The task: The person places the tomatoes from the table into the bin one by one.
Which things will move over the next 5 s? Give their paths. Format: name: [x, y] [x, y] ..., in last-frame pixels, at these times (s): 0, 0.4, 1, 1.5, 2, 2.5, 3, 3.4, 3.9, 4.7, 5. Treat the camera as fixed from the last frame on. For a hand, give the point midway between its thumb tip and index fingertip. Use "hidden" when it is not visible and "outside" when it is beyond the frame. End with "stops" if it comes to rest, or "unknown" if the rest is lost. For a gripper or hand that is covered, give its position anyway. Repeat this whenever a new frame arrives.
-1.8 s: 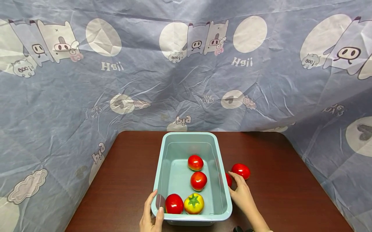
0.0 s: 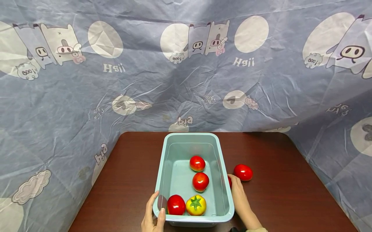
red tomato with yellow-green top: [230, 182] [229, 181] [231, 183] [233, 180] [236, 174] [239, 166] [231, 164] [218, 171] [208, 180] [203, 197] [203, 197]
right hand: [231, 181] [231, 181] [233, 182] [238, 180] [242, 174] [246, 166] [237, 165] [221, 172] [211, 181] [220, 172] [238, 166]

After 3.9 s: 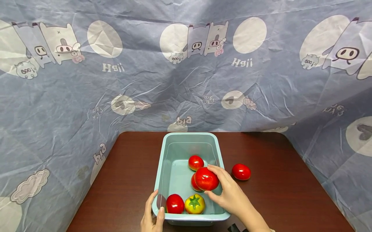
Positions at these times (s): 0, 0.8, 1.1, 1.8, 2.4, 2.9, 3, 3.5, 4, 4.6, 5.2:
red tomato with yellow-green top: [207, 179] [202, 196] stops
red tomato with yellow-green top: [241, 172] [241, 172] [241, 172] [241, 172] [240, 171] [239, 171] [240, 171] [238, 173] [237, 174] [241, 168] [237, 161]
right hand: [210, 180] [219, 171] [237, 165] [252, 170] [246, 170] [245, 172] [245, 172] [244, 175] [244, 174] [247, 168] [243, 161]

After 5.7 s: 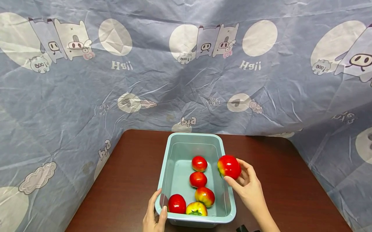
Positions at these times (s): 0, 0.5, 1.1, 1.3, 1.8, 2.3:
red tomato with yellow-green top: [229, 168] [213, 173] [200, 183] [192, 190] [185, 189] [185, 189]
right hand: [235, 168] [217, 175] [204, 185] [203, 186] [207, 187] [214, 186]

